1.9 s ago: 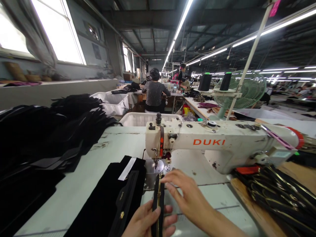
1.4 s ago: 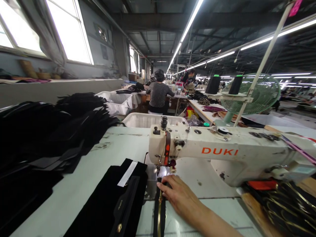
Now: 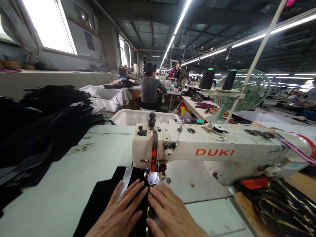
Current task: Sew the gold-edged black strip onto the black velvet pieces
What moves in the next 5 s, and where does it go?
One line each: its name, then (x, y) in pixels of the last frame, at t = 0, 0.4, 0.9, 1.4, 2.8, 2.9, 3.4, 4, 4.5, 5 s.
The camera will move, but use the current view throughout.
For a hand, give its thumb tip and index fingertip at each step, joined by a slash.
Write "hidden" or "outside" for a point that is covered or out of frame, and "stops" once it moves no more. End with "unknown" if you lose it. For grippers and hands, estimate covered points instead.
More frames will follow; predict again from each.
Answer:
gold-edged black zipper strip: (149, 215) (150, 210) (150, 201) (150, 202) (150, 200) (149, 205) outside (164, 199) outside outside
black velvet piece with white label: (111, 205) (113, 202) (113, 196) (114, 196) (113, 195) (112, 199) outside (103, 231) outside outside
left hand: (138, 210)/(148, 188) (142, 208)/(149, 189) (139, 201)/(149, 184) (138, 200)/(148, 182) (136, 199)/(150, 187) (136, 199)/(149, 191) outside (111, 226)/(114, 231) outside outside
right hand: (146, 218)/(147, 195) (147, 220)/(147, 195) (150, 203)/(148, 184) (154, 199)/(148, 181) (152, 202)/(147, 184) (154, 200)/(146, 183) outside (195, 189)/(184, 199) outside outside

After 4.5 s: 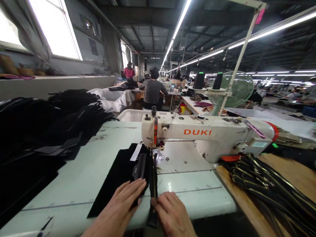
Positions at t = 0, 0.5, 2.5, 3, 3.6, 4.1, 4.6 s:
gold-edged black zipper strip: (154, 184) (154, 187) (154, 171) (154, 176) (154, 176) (152, 169) (152, 159)
black velvet piece with white label: (122, 179) (123, 181) (127, 166) (128, 167) (127, 168) (128, 159) (129, 151)
left hand: (133, 196)/(149, 182) (130, 212)/(153, 195) (145, 188)/(157, 183) (149, 197)/(159, 185) (147, 213)/(157, 184) (147, 196)/(158, 169) (146, 182)/(155, 162)
right hand: (156, 208)/(150, 205) (157, 215)/(148, 212) (161, 158)/(155, 156) (160, 152)/(158, 153) (161, 159)/(156, 153) (162, 165)/(152, 158) (160, 168)/(153, 168)

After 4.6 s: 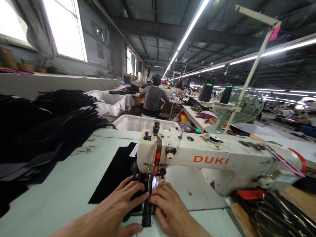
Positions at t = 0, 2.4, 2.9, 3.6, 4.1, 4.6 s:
gold-edged black zipper strip: (148, 191) hidden (147, 198) (143, 220) (147, 227) (149, 206)
black velvet piece with white label: (118, 176) hidden (175, 196) (176, 215) (181, 219) (185, 227)
plain black velvet piece: hidden (37, 159) (23, 156) (94, 224) (89, 235) outside
left hand: (137, 231)/(151, 196) (54, 142)/(50, 138) (36, 129)/(30, 136) (119, 195)/(130, 181) (117, 202)/(120, 184) (116, 204)/(108, 197)

